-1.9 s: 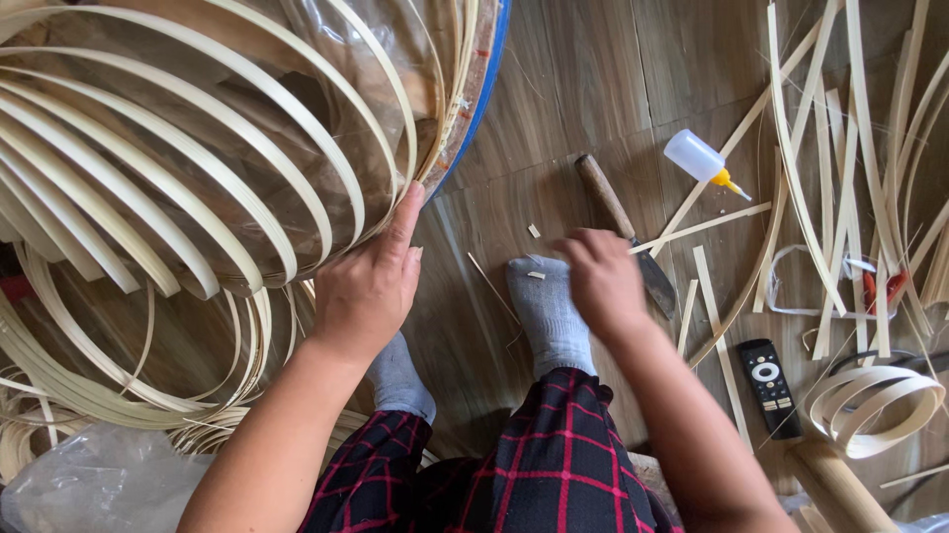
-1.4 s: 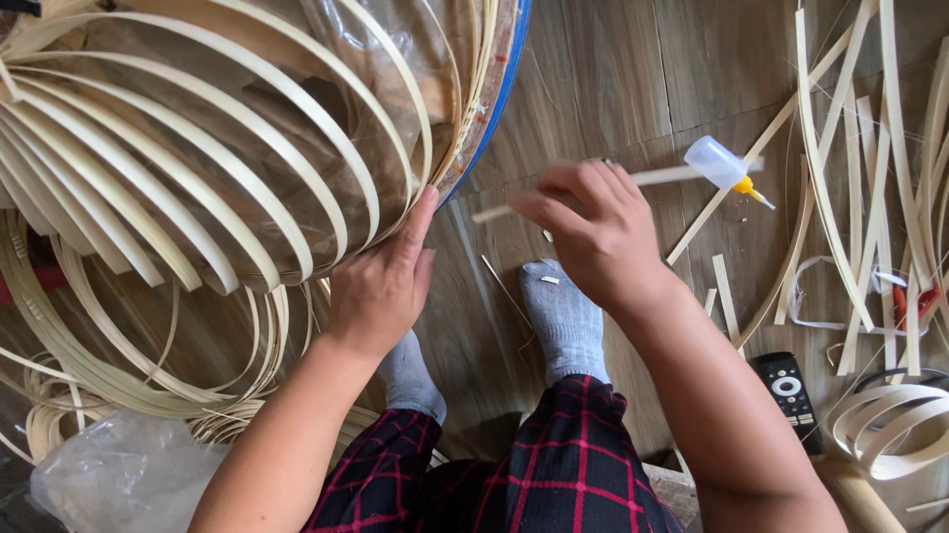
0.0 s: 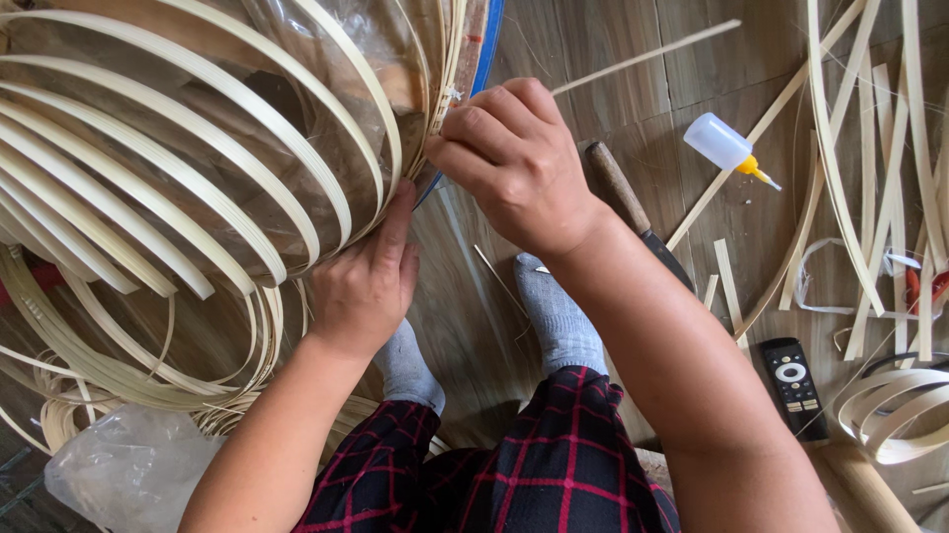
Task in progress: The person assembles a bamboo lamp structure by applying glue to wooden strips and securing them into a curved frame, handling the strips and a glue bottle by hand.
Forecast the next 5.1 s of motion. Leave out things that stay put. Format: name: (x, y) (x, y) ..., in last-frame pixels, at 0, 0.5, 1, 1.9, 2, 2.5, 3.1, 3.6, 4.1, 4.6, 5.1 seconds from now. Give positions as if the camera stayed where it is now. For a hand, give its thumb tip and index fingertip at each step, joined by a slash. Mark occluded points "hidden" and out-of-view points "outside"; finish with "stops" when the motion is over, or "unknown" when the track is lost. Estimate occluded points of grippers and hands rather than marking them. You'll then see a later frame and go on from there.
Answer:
round ribbed bamboo lamp frame: (208, 96) (195, 107) (179, 108) (199, 124) (200, 127) (206, 130) (205, 124) (188, 88) (152, 15) outside (178, 9)
short thin bamboo strip: (593, 76) (560, 203) (530, 244) (544, 203) (545, 204) (546, 201) (549, 199) (556, 198) (597, 184) stops
left hand: (412, 246)/(402, 184) (408, 240)/(404, 186) (406, 239)/(403, 187) (401, 241)/(405, 190) (401, 240)/(405, 188) (404, 239)/(406, 188) (407, 241)/(407, 186) (411, 253)/(409, 195) (430, 263)/(420, 191) (488, 174)/(440, 65) (488, 176)/(441, 58)
right hand: (447, 164)/(436, 150) (444, 164)/(448, 162) (437, 206)/(434, 196) (437, 180)/(444, 181) (438, 178)/(446, 179) (438, 180)/(445, 181) (439, 172)/(446, 178) (434, 167)/(461, 177) (549, 115)/(561, 114) outside/(474, 4) (541, 188)/(545, 167)

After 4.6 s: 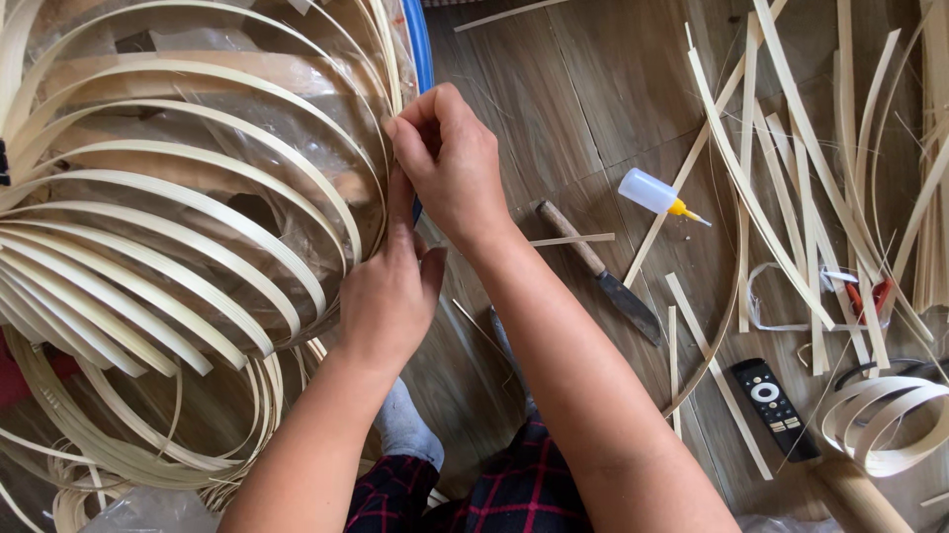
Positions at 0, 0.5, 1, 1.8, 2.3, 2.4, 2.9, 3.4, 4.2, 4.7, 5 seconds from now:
round ribbed bamboo lamp frame: (163, 155) (182, 159) (156, 164) (161, 209) (174, 210) (175, 211) (181, 219) (157, 234) (176, 235) (171, 235) (157, 229)
short thin bamboo strip: (543, 243) (546, 246) (455, 111) (452, 224) (436, 221) (437, 217) (438, 218) (445, 241) (453, 270) (455, 279) (457, 279)
left hand: (441, 252)/(391, 173) (441, 253)/(391, 168) (435, 299)/(405, 222) (363, 341)/(348, 287) (359, 340)/(347, 288) (357, 336)/(345, 288) (356, 338)/(355, 289) (348, 341)/(344, 291) (352, 336)/(348, 291) (356, 338)/(354, 288) (350, 336)/(343, 295)
right hand: (395, 122)/(414, 127) (501, 251)/(502, 234) (459, 119)/(464, 113) (396, 273)/(370, 259) (373, 273)/(359, 265) (380, 271)/(362, 261) (380, 274)/(358, 259) (378, 304)/(357, 286) (376, 269)/(388, 271) (382, 265)/(397, 270) (378, 274)/(393, 274)

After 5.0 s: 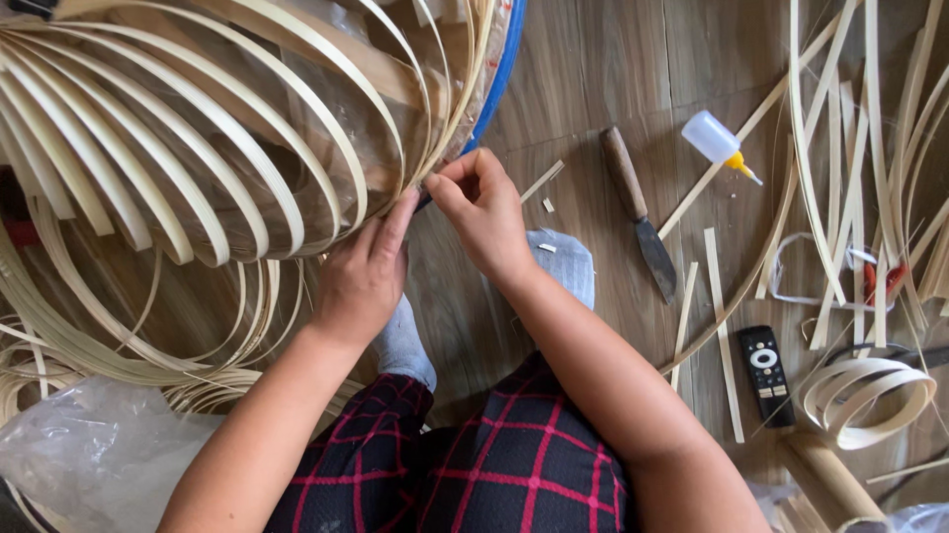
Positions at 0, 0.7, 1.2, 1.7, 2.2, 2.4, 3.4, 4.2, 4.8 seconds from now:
round ribbed bamboo lamp frame: (230, 74) (241, 73) outside outside outside outside outside (242, 16) (214, 2)
short thin bamboo strip: (526, 195) (523, 212) (479, 240) stops
left hand: (399, 242)/(412, 190) (409, 241)/(417, 190) (300, 303)/(298, 274) (337, 309)/(333, 275) (374, 278)/(378, 238) (416, 265)/(415, 210) (392, 248)/(402, 201) (379, 254)/(378, 211) (360, 263)/(354, 229)
right hand: (438, 183)/(451, 187) (437, 183)/(457, 192) (465, 152)/(452, 150) (513, 78)/(520, 59) (503, 104)/(512, 69) (523, 66)/(534, 28) (457, 158)/(466, 170) (422, 189)/(439, 197) (393, 236)/(358, 226)

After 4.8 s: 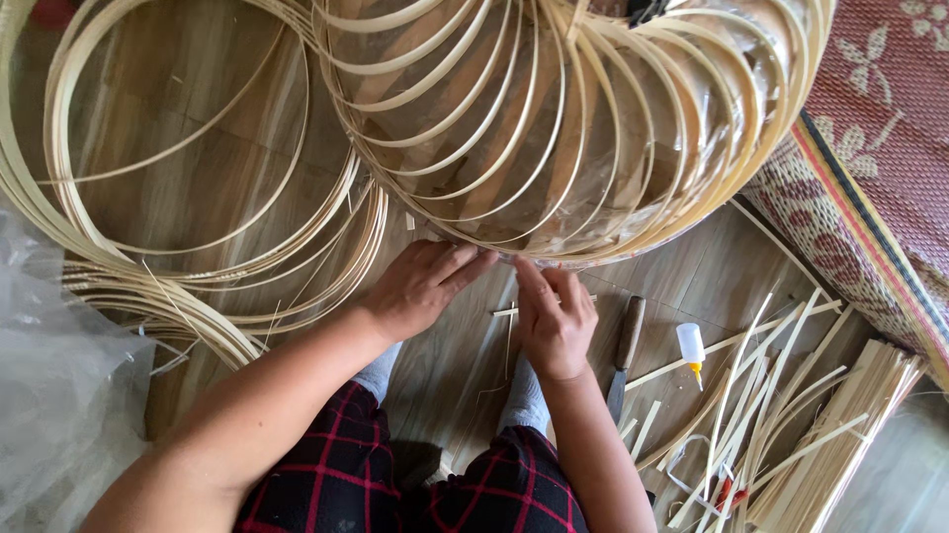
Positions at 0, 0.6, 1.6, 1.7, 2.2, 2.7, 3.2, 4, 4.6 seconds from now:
round ribbed bamboo lamp frame: (564, 59) (571, 40) (582, 46) (589, 52) (585, 58) (593, 49) (587, 64) (614, 76) (604, 15)
left hand: (458, 273)/(496, 252) (443, 268)/(497, 248) (425, 264)/(455, 230) (432, 265)/(458, 233) (424, 272)/(460, 237) (413, 252)/(446, 211) (417, 252)/(419, 202) (401, 238)/(421, 198) (435, 229)/(431, 161)
right hand: (523, 279)/(519, 258) (523, 271)/(520, 251) (497, 272)/(490, 244) (495, 270)/(480, 241) (487, 281)/(476, 248) (470, 273)/(453, 237) (446, 278)/(432, 224) (444, 291)/(429, 236) (756, 368)/(715, 365)

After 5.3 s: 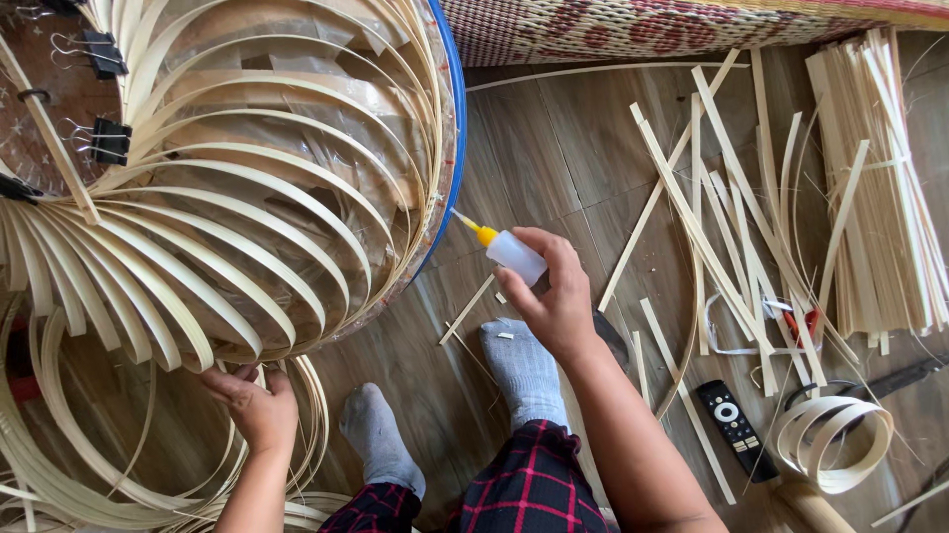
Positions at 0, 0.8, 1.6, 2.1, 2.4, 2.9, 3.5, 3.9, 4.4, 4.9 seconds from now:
round ribbed bamboo lamp frame: (193, 155) (204, 188) (210, 195) (205, 205) (212, 206) (209, 196) (202, 179) (256, 158) (143, 109) (245, 224)
glue bottle with yellow nozzle: (512, 255) (495, 229) (500, 248) (482, 258) (468, 284) (473, 298) (470, 309) (603, 297) (534, 244) (520, 259)
left hand: (273, 373)/(193, 363) (272, 376)/(188, 375) (269, 378)/(187, 372) (271, 377)/(185, 374) (272, 373)/(187, 371) (263, 382)/(197, 357) (215, 374)/(217, 355) (345, 349)/(361, 332) (313, 341)/(331, 321) (289, 343)/(302, 323)
right hand: (503, 271)/(522, 232) (483, 237)/(505, 207) (487, 251)/(506, 226) (470, 267)/(487, 239) (458, 290)/(473, 261) (461, 309)/(475, 277) (462, 326)/(475, 296) (603, 308)/(612, 283) (527, 255)/(539, 230) (506, 265)/(526, 243)

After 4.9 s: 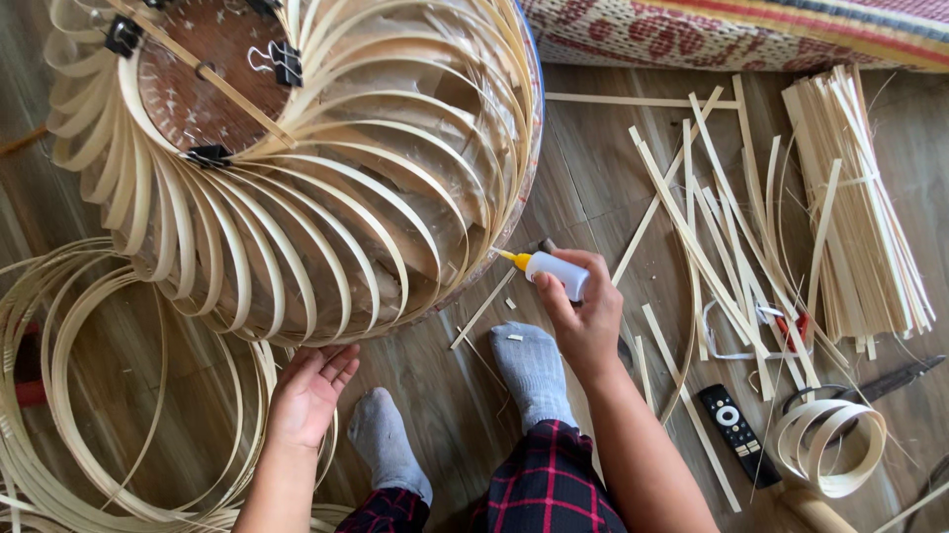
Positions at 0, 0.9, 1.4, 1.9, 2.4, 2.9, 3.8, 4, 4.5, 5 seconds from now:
round ribbed bamboo lamp frame: (289, 141) (289, 141) (289, 141) (289, 141) (289, 141) (289, 141) (273, 215) (218, 221) (224, 219) (271, 208)
glue bottle with yellow nozzle: (552, 272) (521, 301) (496, 317) (467, 328) (532, 297) (657, 250) (654, 274) stops
left hand: (316, 356)/(328, 337) (320, 362)/(333, 340) (322, 368)/(334, 343) (323, 371)/(334, 348) (313, 375)/(323, 350) (308, 375)/(316, 352) (306, 355)/(316, 331) (381, 383)/(387, 362) (505, 378)/(498, 307) (497, 336)/(506, 271)
right hand: (542, 277)/(559, 257) (510, 303)/(527, 280) (481, 325)/(500, 297) (455, 342)/(470, 310) (535, 322)/(532, 288) (630, 258)/(654, 241) (513, 348)/(523, 277) (530, 235)/(540, 182) (541, 241)/(545, 239) (528, 241)/(537, 245)

